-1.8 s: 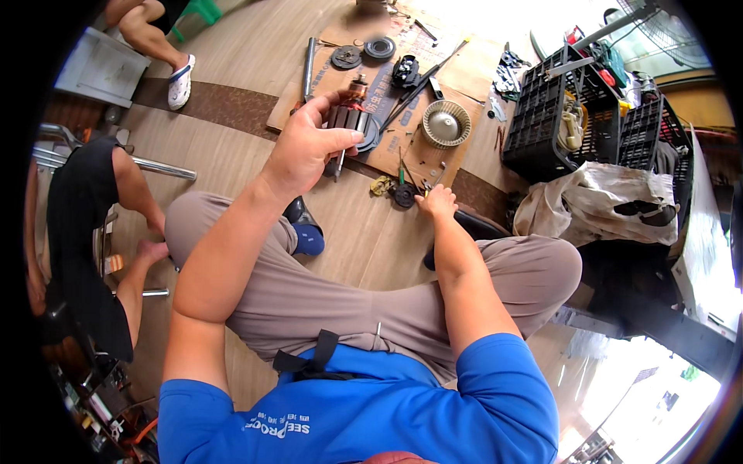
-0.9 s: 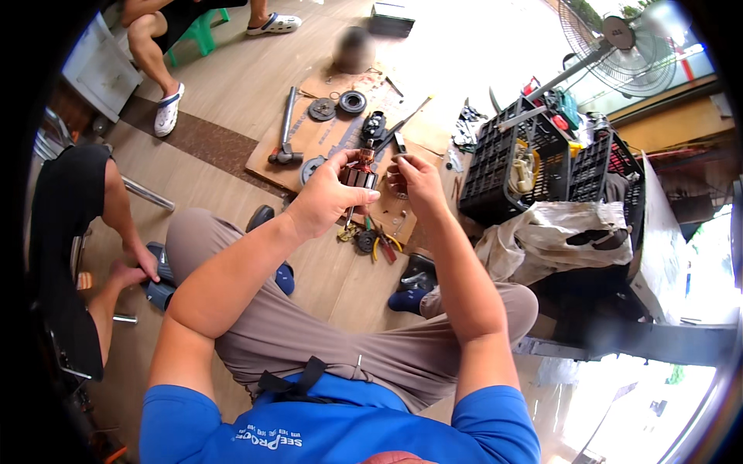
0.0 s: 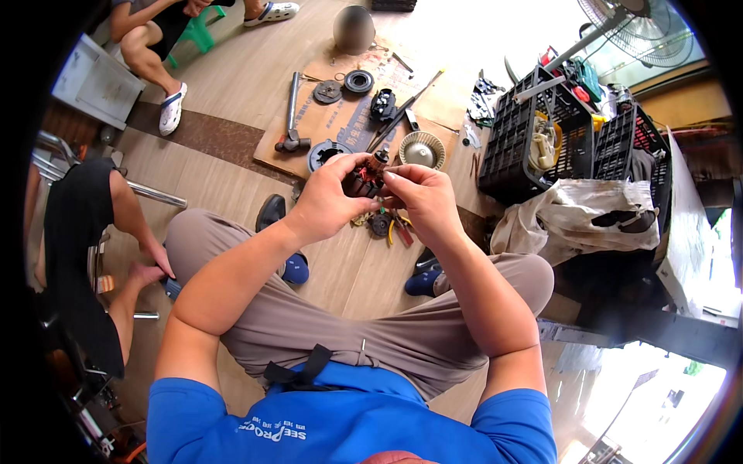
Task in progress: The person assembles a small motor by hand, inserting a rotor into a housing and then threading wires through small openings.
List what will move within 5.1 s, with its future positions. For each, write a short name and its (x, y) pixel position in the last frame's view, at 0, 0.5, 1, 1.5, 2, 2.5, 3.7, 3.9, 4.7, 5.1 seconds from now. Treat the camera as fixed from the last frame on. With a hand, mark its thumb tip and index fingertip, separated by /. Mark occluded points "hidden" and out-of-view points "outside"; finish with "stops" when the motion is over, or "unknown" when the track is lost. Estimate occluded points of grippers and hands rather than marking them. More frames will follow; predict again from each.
motor rotor with copper windings: (367, 177) (368, 181) (363, 179) (356, 165) (337, 157) (321, 140) (342, 165) (338, 158) (348, 154) (321, 129)
thin copper wire: hidden hidden hidden hidden (375, 170) (379, 164) (377, 202) (370, 206) (357, 189) (365, 174)
left hand: (376, 203)/(372, 160) (375, 206)/(370, 161) (377, 206)/(371, 169) (357, 163)/(363, 156) (318, 135)/(350, 146) (301, 123)/(332, 132) (346, 194)/(351, 149) (351, 185)/(344, 137) (351, 176)/(343, 132) (296, 120)/(323, 115)
right hand: (387, 173)/(380, 176) (388, 178)/(383, 181) (384, 186)/(384, 184) (379, 198)/(375, 192) (394, 184)/(392, 185) (411, 166)/(413, 169) (397, 213)/(393, 210) (393, 230)/(389, 224) (376, 209)/(375, 210) (403, 202)/(401, 203)

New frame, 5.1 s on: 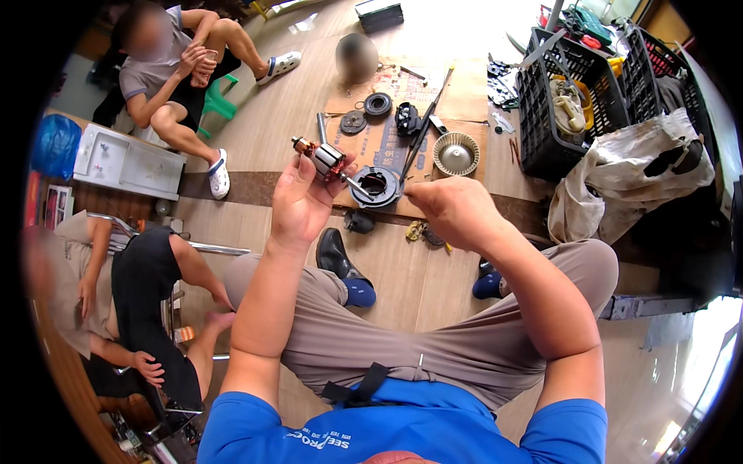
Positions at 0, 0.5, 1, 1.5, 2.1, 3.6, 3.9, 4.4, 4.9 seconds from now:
motor rotor with copper windings: (327, 160) (348, 188) (342, 186) (286, 145) (271, 146) (338, 167) (322, 157) (308, 149) (288, 152)
thin copper wire: (383, 189) (410, 152) (453, 123) (425, 140) (467, 151) (390, 194) (382, 193) (377, 191) (414, 179)
left hand: (301, 159)/(328, 148) (322, 174)/(354, 160) (349, 192)/(347, 164) (270, 146)/(279, 135) (248, 150)/(260, 134) (348, 180)/(333, 154) (307, 158)/(307, 144) (281, 147)/(288, 137) (251, 149)/(276, 135)
right hand: (427, 205)/(427, 207) (464, 158)/(454, 153) (488, 135)/(476, 113) (484, 154)/(475, 136) (502, 182)/(501, 151) (425, 203)/(432, 200) (417, 207)/(427, 206) (415, 208)/(425, 209) (456, 184)/(464, 184)

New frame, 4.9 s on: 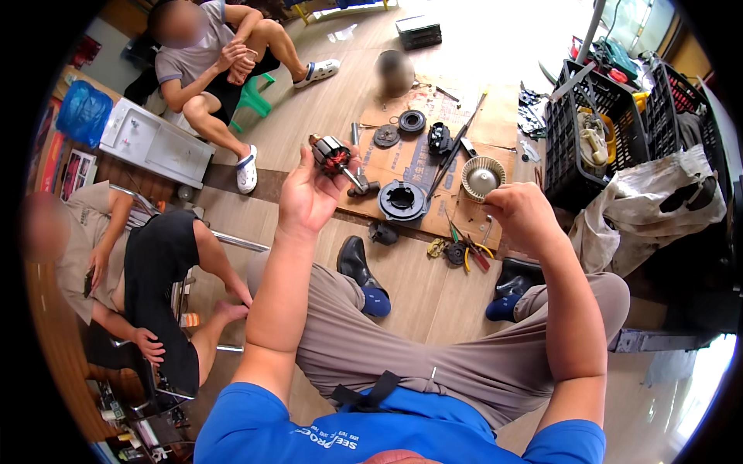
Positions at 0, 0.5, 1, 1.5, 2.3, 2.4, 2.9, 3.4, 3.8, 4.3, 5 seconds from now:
motor rotor with copper windings: (331, 154) (359, 170) (389, 199) (399, 208) (345, 166) (339, 161) (376, 188) (398, 223) (400, 216) (385, 189) (343, 166)
thin copper wire: (447, 196) (431, 201) (413, 207) (442, 198) (441, 195) (443, 191) (432, 200) (420, 209) (431, 202) (422, 222) (440, 207)
left hand: (295, 147)/(321, 137) (333, 165)/(357, 148) (361, 192)/(392, 170) (398, 228)/(406, 194) (310, 158)/(346, 145) (304, 157)/(338, 140) (353, 189)/(372, 155) (385, 232)/(408, 186) (395, 232)/(411, 193) (388, 207)/(384, 165) (311, 167)/(339, 138)
right hand: (486, 204)/(493, 205) (456, 205)/(449, 173) (420, 213)/(413, 206) (466, 199)/(466, 194) (480, 203)/(495, 208) (486, 195)/(497, 197) (442, 229)/(439, 182) (432, 207)/(427, 207) (447, 197)/(447, 195) (451, 242)/(449, 237) (483, 218)/(484, 216)

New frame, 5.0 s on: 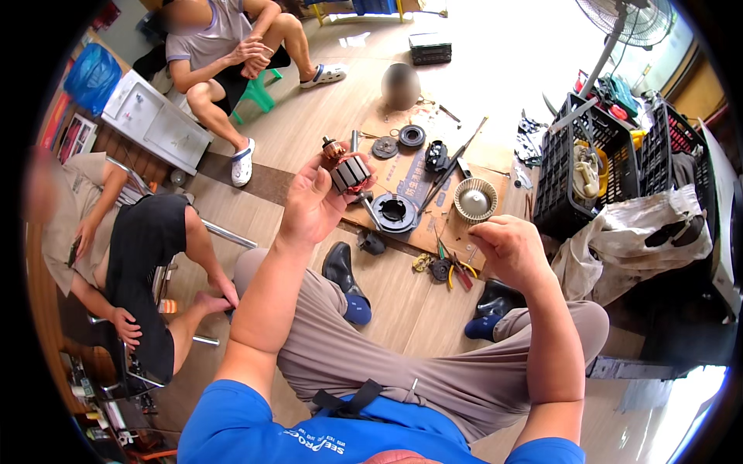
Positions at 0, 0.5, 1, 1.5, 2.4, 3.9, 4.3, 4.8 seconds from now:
motor rotor with copper windings: (348, 172) (379, 209) (382, 203) (393, 229) (387, 201) (366, 182) (388, 202) (390, 221)
thin copper wire: (435, 223) (415, 312) (413, 266) (411, 229) (428, 223) hidden hidden (425, 211)
left hand: (318, 169)/(347, 144) (356, 209)/(382, 168) (362, 206)/(381, 165) (374, 230)/(402, 194) (389, 215)/(390, 183) (337, 169)/(368, 163) (363, 201)/(387, 169) (390, 241)/(401, 194)
right hand: (476, 237)/(476, 236) (464, 309)/(447, 235) (434, 246)/(429, 211) (417, 236)/(405, 237) (450, 234)/(455, 236) (409, 249)/(416, 259) (411, 217)/(405, 210) (444, 209)/(445, 203)

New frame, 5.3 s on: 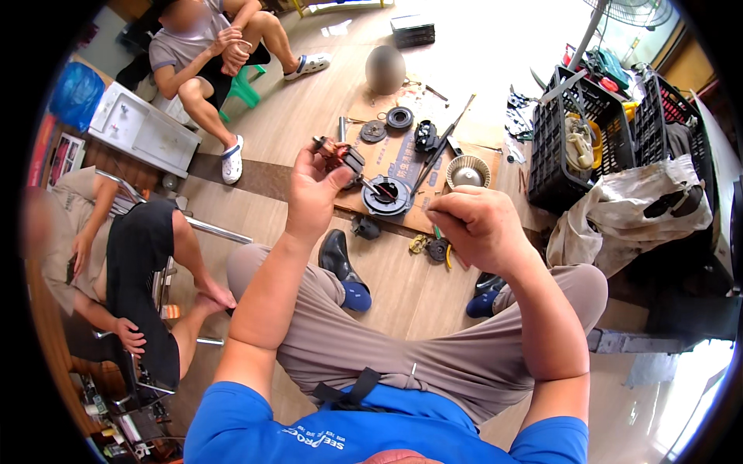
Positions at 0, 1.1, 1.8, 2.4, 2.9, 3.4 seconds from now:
motor rotor with copper windings: (346, 162) (382, 213) (347, 165) (332, 157) (384, 217) (371, 192)
left hand: (343, 167)/(335, 141) (369, 231)/(389, 179) (332, 163)/(342, 146) (307, 159)/(323, 135) (372, 235)/(390, 182) (378, 213)/(376, 172)
right hand: (434, 216)/(441, 216) (417, 202)/(410, 206) (443, 221)/(455, 225) (459, 222)/(462, 189) (404, 217)/(395, 219) (436, 216)/(432, 214)

